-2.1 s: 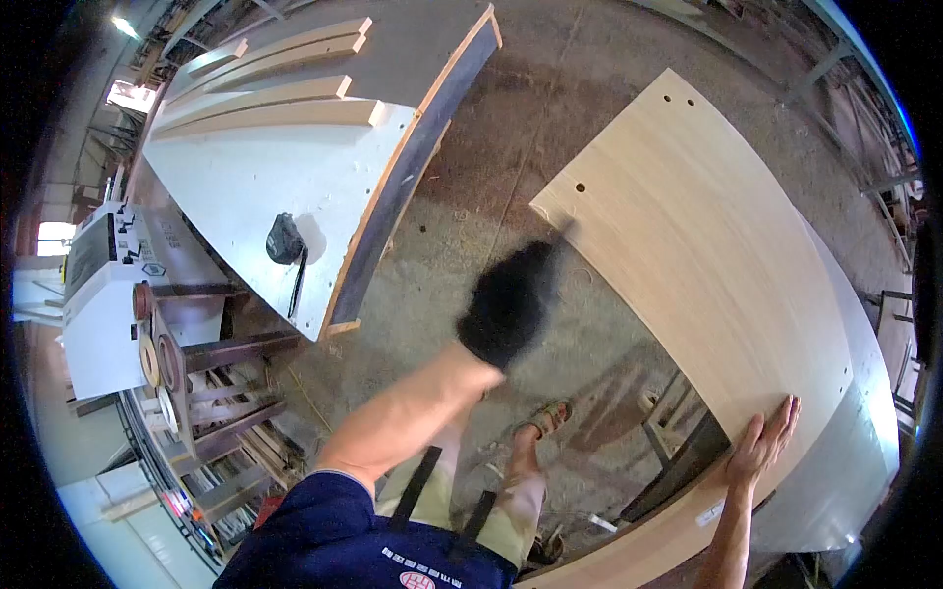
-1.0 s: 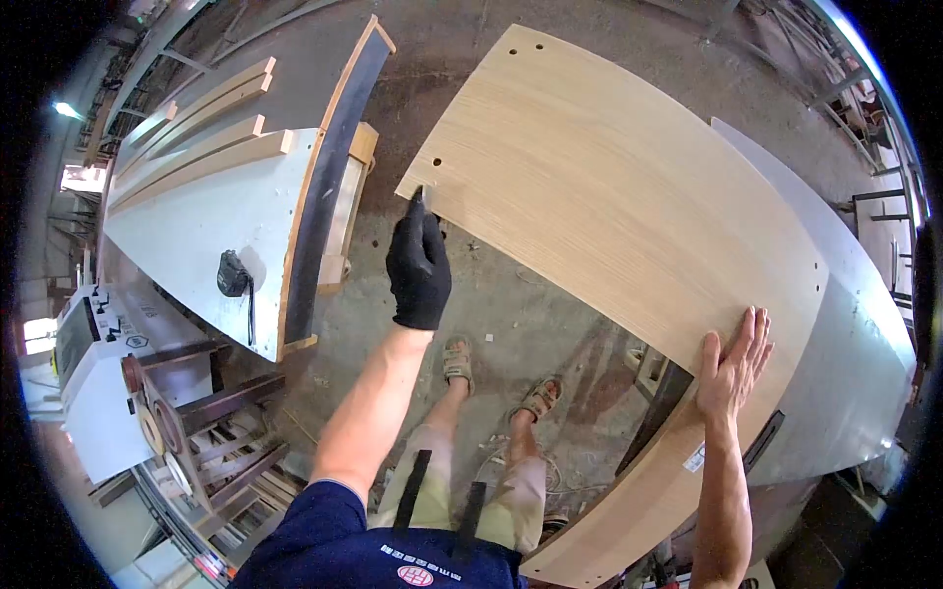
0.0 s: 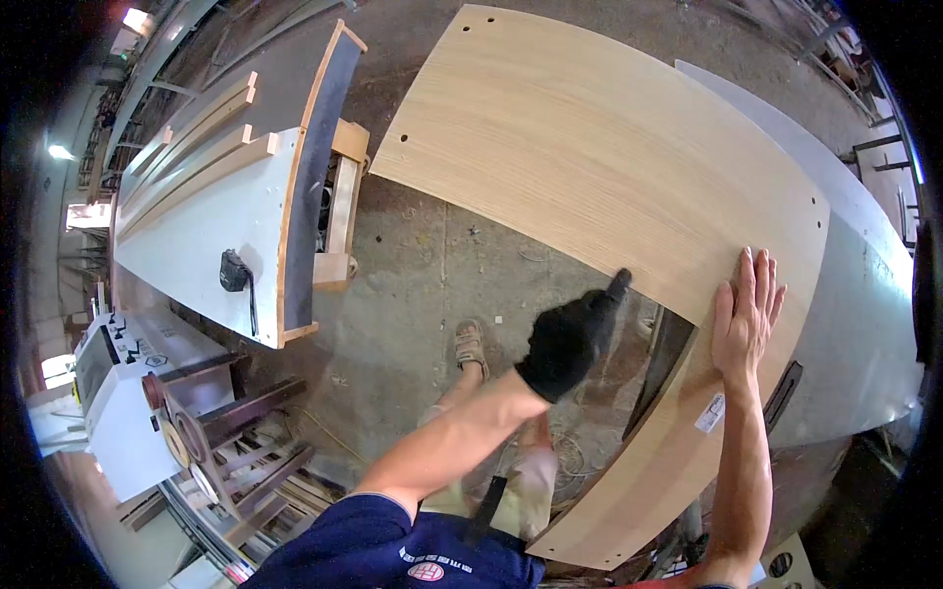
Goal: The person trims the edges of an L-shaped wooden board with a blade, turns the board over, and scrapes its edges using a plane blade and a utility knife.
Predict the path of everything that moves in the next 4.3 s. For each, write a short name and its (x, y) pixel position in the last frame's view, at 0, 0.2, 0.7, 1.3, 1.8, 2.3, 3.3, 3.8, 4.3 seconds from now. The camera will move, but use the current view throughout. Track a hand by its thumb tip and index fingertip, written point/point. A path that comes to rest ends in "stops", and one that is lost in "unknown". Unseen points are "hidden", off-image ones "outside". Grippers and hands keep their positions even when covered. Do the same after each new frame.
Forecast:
L-shaped wooden board: (637, 184) (641, 184) (623, 173) (624, 173) (640, 177) (661, 185) (664, 201) (676, 210) (681, 219)
black utility knife: (613, 292) (422, 202) (426, 177) (458, 190) (656, 320) (613, 274) (650, 306) (601, 311) (610, 319)
left hand: (586, 304)/(602, 272) (440, 221)/(434, 194) (435, 190)/(429, 160) (494, 220)/(492, 189) (640, 332)/(662, 307) (612, 306)/(631, 263) (629, 324)/(656, 294) (638, 325)/(670, 306) (640, 343)/(675, 324)
right hand: (730, 287)/(752, 251) (728, 283)/(752, 249) (714, 279)/(734, 240) stops

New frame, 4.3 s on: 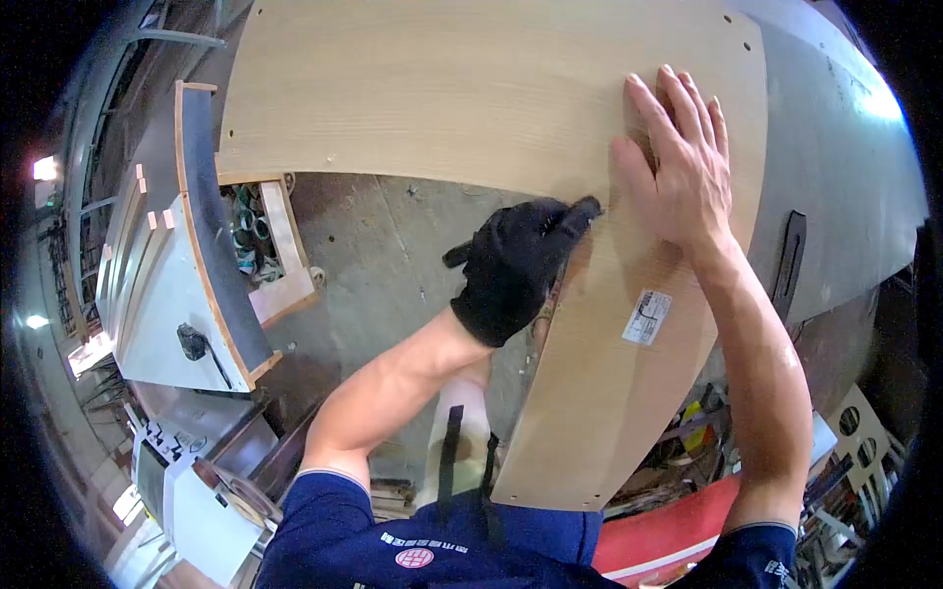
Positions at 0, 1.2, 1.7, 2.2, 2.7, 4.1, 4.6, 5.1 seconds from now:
L-shaped wooden board: (545, 85) (531, 114) (539, 141) (601, 254) (603, 338) (574, 115) (538, 85) (536, 92)
black utility knife: (504, 241) (465, 310) (471, 350) (461, 381) (449, 426) (447, 404) (492, 253) (464, 351)
left hand: (559, 255)/(593, 217) (521, 329)/(557, 304) (526, 371)/(558, 360) (528, 401)/(529, 383) (504, 439)/(530, 432) (471, 408)/(481, 389) (550, 236)/(578, 207) (510, 389)/(529, 381)
right hand: (625, 139)/(635, 81) (632, 139)/(643, 82) (638, 145)/(648, 91) (636, 145)/(646, 93) (634, 147)/(645, 100) (637, 123)/(639, 77) (639, 130)/(639, 83) (642, 129)/(640, 80)

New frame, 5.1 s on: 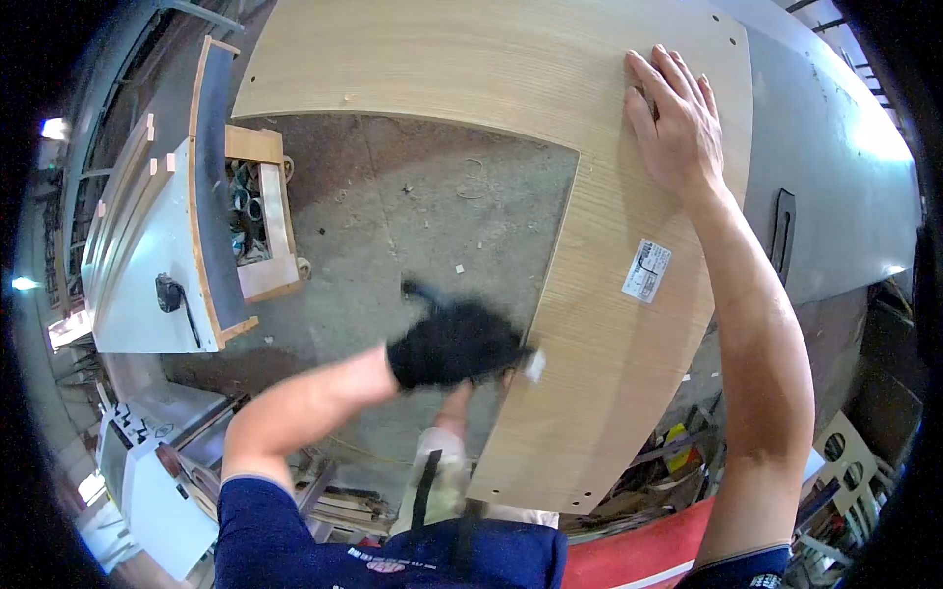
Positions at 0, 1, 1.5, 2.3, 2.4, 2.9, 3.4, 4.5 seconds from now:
L-shaped wooden board: (545, 56) (513, 33) (499, 17) (373, 60) (185, 97) hidden hidden hidden
black utility knife: (454, 312) (261, 181) (205, 206) (76, 344) hidden hidden hidden hidden
left hand: (501, 357)/(522, 349) (231, 122)/(243, 125) (187, 124)/(209, 112) (97, 322)/(59, 276) (89, 322)/(44, 274) unknown
right hand: (639, 91)/(637, 51) (642, 92)/(642, 50) (417, 296)/(442, 250) (538, 187)/(510, 166) (547, 179)/(520, 159) (823, 130)/(724, 107) outside (460, 92)/(389, 94)

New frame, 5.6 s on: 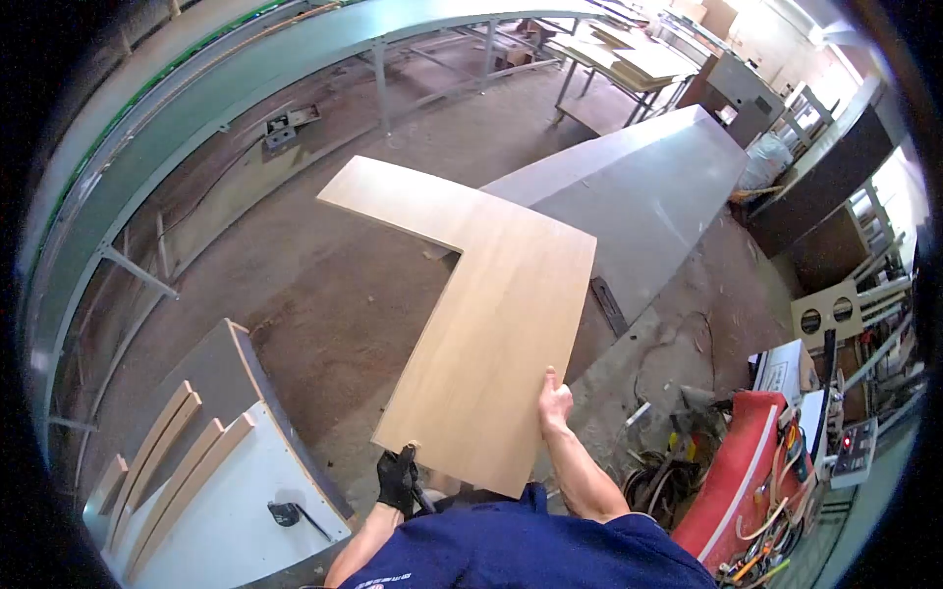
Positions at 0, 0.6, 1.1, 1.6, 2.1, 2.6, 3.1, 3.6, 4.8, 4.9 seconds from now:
L-shaped wooden board: (501, 302) (532, 299) (562, 283) (568, 268) (580, 291) (580, 291) (403, 201) (400, 206) (413, 208) (416, 206)
black utility knife: (417, 493) (473, 492) (504, 432) (556, 319) stops
dark slotted plane blade: (609, 306) (609, 306) (609, 306) (636, 307) (450, 270) (302, 243) (317, 222) (317, 219) (278, 236) (284, 245)
left hand: (413, 444)/(410, 456) (474, 446)/(475, 446) (504, 380)/(507, 382) (557, 308)/(525, 292) (442, 297)/(455, 297) (314, 252)/(319, 254) (327, 235)/(331, 237) (329, 237)/(334, 240) (292, 248)/(293, 249) (302, 262)/(303, 262)
right hand: (549, 367)/(552, 390) (581, 397)/(574, 422) (622, 356)/(627, 371) (646, 322)/(644, 326) (484, 309)/(485, 309) (412, 217)/(417, 217) (397, 175)/(408, 177) (398, 175)/(407, 179) (405, 175)/(414, 181) (404, 174)/(415, 181)

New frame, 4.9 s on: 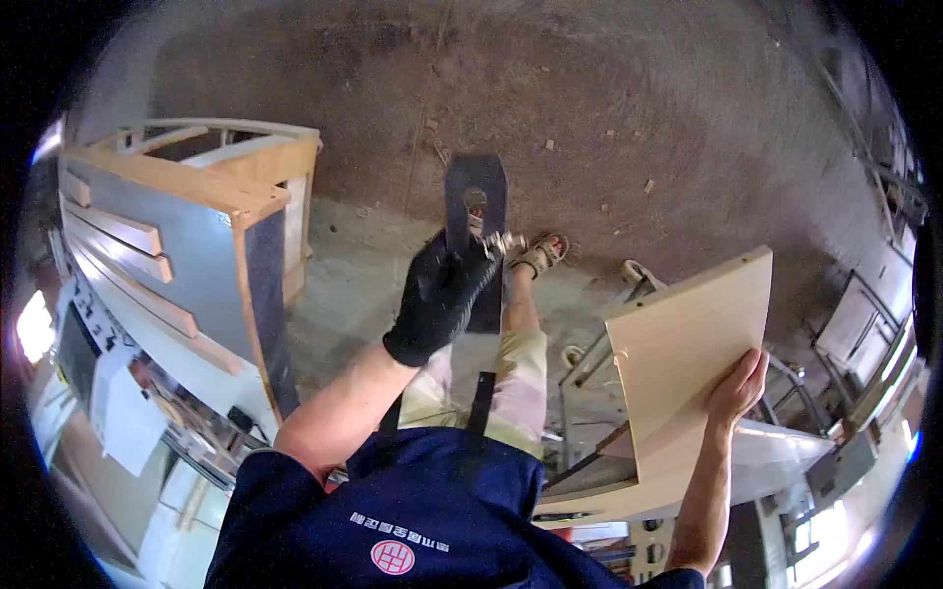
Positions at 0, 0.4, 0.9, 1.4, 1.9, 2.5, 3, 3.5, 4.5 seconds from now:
L-shaped wooden board: (693, 383) (695, 395) (691, 387) (689, 380) (692, 369) (693, 391) (683, 383) (674, 372) (686, 377)
dark slotted plane blade: (476, 241) (510, 281) (571, 289) (629, 325) (655, 333) (611, 378) (643, 392) (633, 378) (636, 368)
left hand: (486, 255)/(490, 246) (528, 310)/(531, 297) (575, 319)/(573, 310) (605, 334)/(596, 295) (617, 324)/(608, 290) (553, 326)/(556, 314) (620, 348)/(616, 345) (600, 331)/(591, 339) (610, 311)/(602, 294)
right hand: (757, 348)/(744, 349) (759, 350)/(745, 354) (759, 348)/(744, 354) (755, 346)/(745, 348) (750, 344)/(743, 349) (760, 336)/(749, 343) (733, 410)/(745, 403) (731, 407)/(741, 400) (733, 389)/(748, 382)

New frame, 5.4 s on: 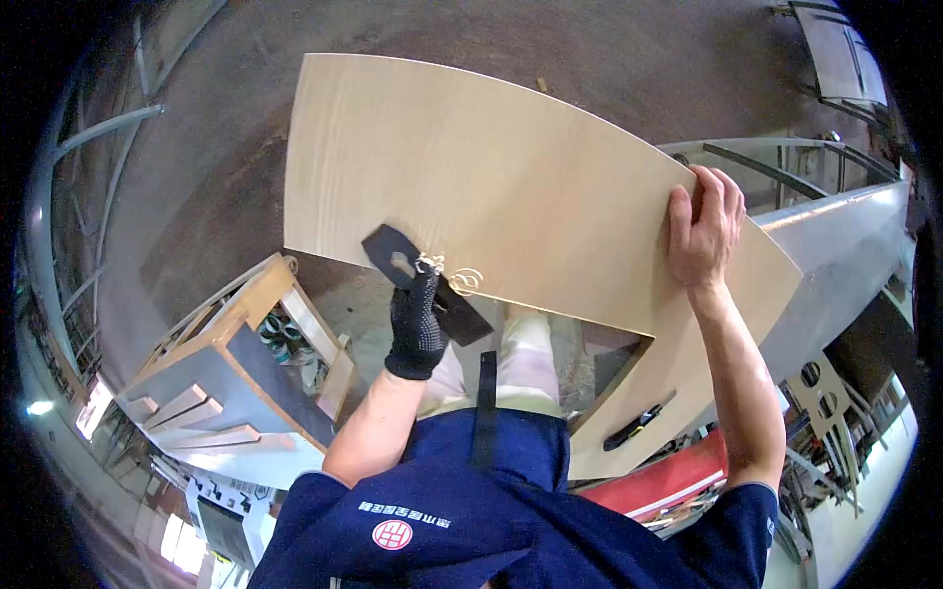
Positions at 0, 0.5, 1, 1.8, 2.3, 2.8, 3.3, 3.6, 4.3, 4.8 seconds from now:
L-shaped wooden board: (567, 214) (579, 225) (547, 261) (452, 327) (418, 347) (437, 345) (440, 351) (436, 348) (445, 358) hidden
dark slotted plane blade: (427, 284) (440, 279) (405, 322) (398, 403) (373, 421) (374, 428) (395, 432) (389, 432) (424, 422) (438, 410)
left hand: (438, 283)/(440, 265) (431, 252)/(436, 245) (382, 302)/(388, 293) (379, 395)/(385, 380) (357, 416)/(364, 403) (353, 424)/(361, 409) (384, 432)/(392, 417) (381, 429)/(389, 422) (421, 419)/(430, 408) (434, 411)/(434, 394)
right hand: (676, 191)/(697, 168) (664, 190)/(691, 165) (603, 201)/(626, 162) (571, 264)/(583, 224) (487, 312)/(482, 281) (527, 295)/(538, 256) (533, 305)/(534, 269) (529, 302)/(533, 264) (522, 310)/(529, 274) unknown

